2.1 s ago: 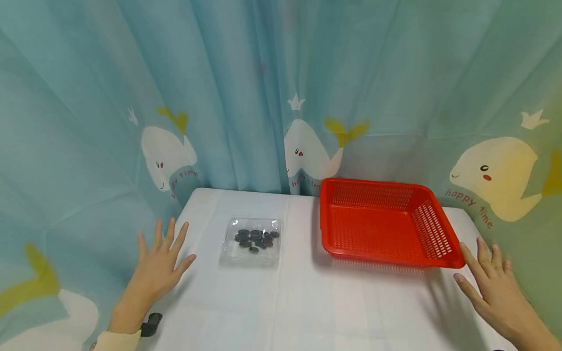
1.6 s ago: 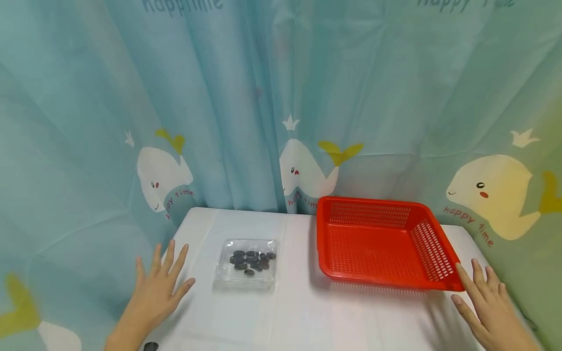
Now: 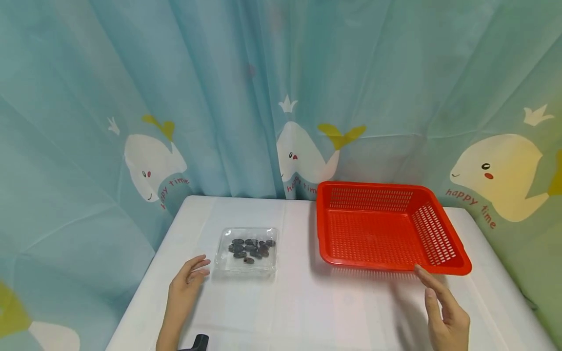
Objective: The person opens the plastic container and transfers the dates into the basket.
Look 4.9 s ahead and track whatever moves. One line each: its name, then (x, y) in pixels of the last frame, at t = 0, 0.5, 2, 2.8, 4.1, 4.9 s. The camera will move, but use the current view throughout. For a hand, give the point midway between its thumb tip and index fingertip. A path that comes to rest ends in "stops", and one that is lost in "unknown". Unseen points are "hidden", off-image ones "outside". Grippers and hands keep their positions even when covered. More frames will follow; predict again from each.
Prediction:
clear plastic clamshell container: (247, 252) (247, 252) (247, 252) (256, 243) stops
left hand: (203, 263) (212, 265) (218, 264) (224, 258) (224, 263) (225, 263)
right hand: (425, 279) (395, 284) (281, 284) (238, 265) (225, 264) (224, 264)

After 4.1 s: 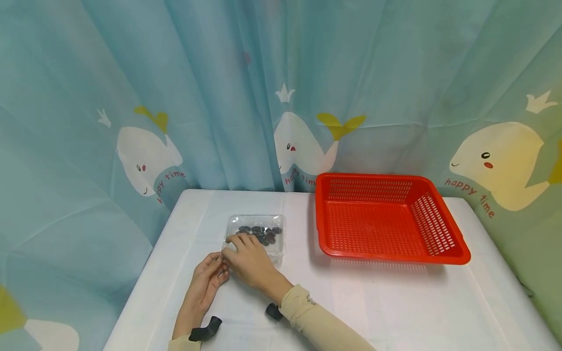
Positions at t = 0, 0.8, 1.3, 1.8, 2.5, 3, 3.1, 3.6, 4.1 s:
right hand: (224, 258) (223, 258) (223, 258) (224, 256) (223, 254) (222, 250) (222, 249) (230, 254) (249, 257)

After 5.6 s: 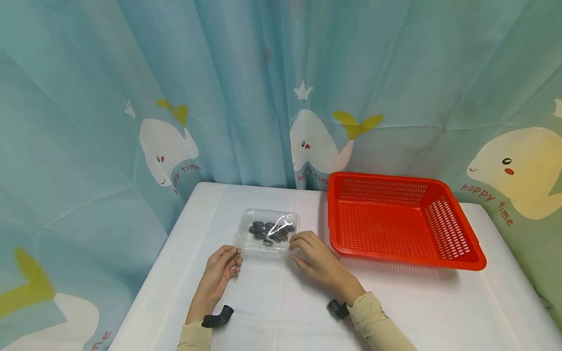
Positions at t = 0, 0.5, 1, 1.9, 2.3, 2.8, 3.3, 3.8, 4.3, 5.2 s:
right hand: (291, 255) (293, 256) (291, 254) (290, 248) (291, 232) (297, 215) (298, 208) (298, 207) (299, 210) (298, 211)

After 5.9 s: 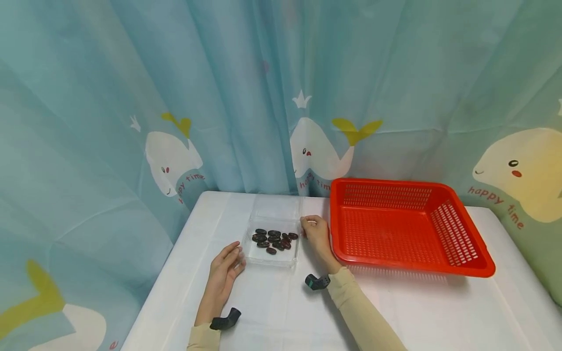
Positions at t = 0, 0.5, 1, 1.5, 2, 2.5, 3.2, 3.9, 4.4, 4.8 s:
right hand: (302, 220) (303, 220) (306, 219) (295, 216) (279, 229) (275, 236) (268, 249) stops

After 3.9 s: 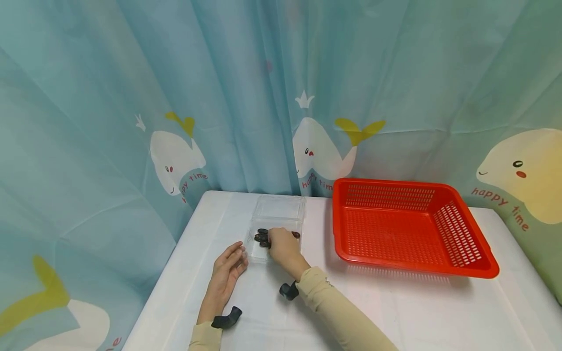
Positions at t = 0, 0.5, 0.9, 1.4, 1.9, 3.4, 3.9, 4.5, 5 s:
dark brown date: hidden hidden (274, 246) (282, 229) (301, 209) (346, 201) (347, 213) (345, 217) (345, 218)
right hand: (271, 247) (271, 248) (271, 245) (281, 227) (300, 206) (350, 197) (350, 211) stops

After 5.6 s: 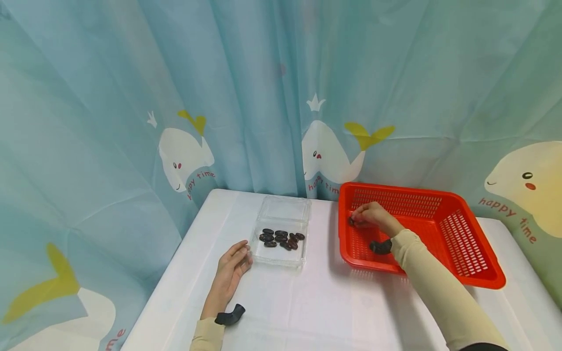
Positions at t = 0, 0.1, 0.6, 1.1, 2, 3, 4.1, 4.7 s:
right hand: (354, 218) (355, 217) (350, 203) (329, 206) (290, 235) (279, 241) (277, 242) (276, 244)

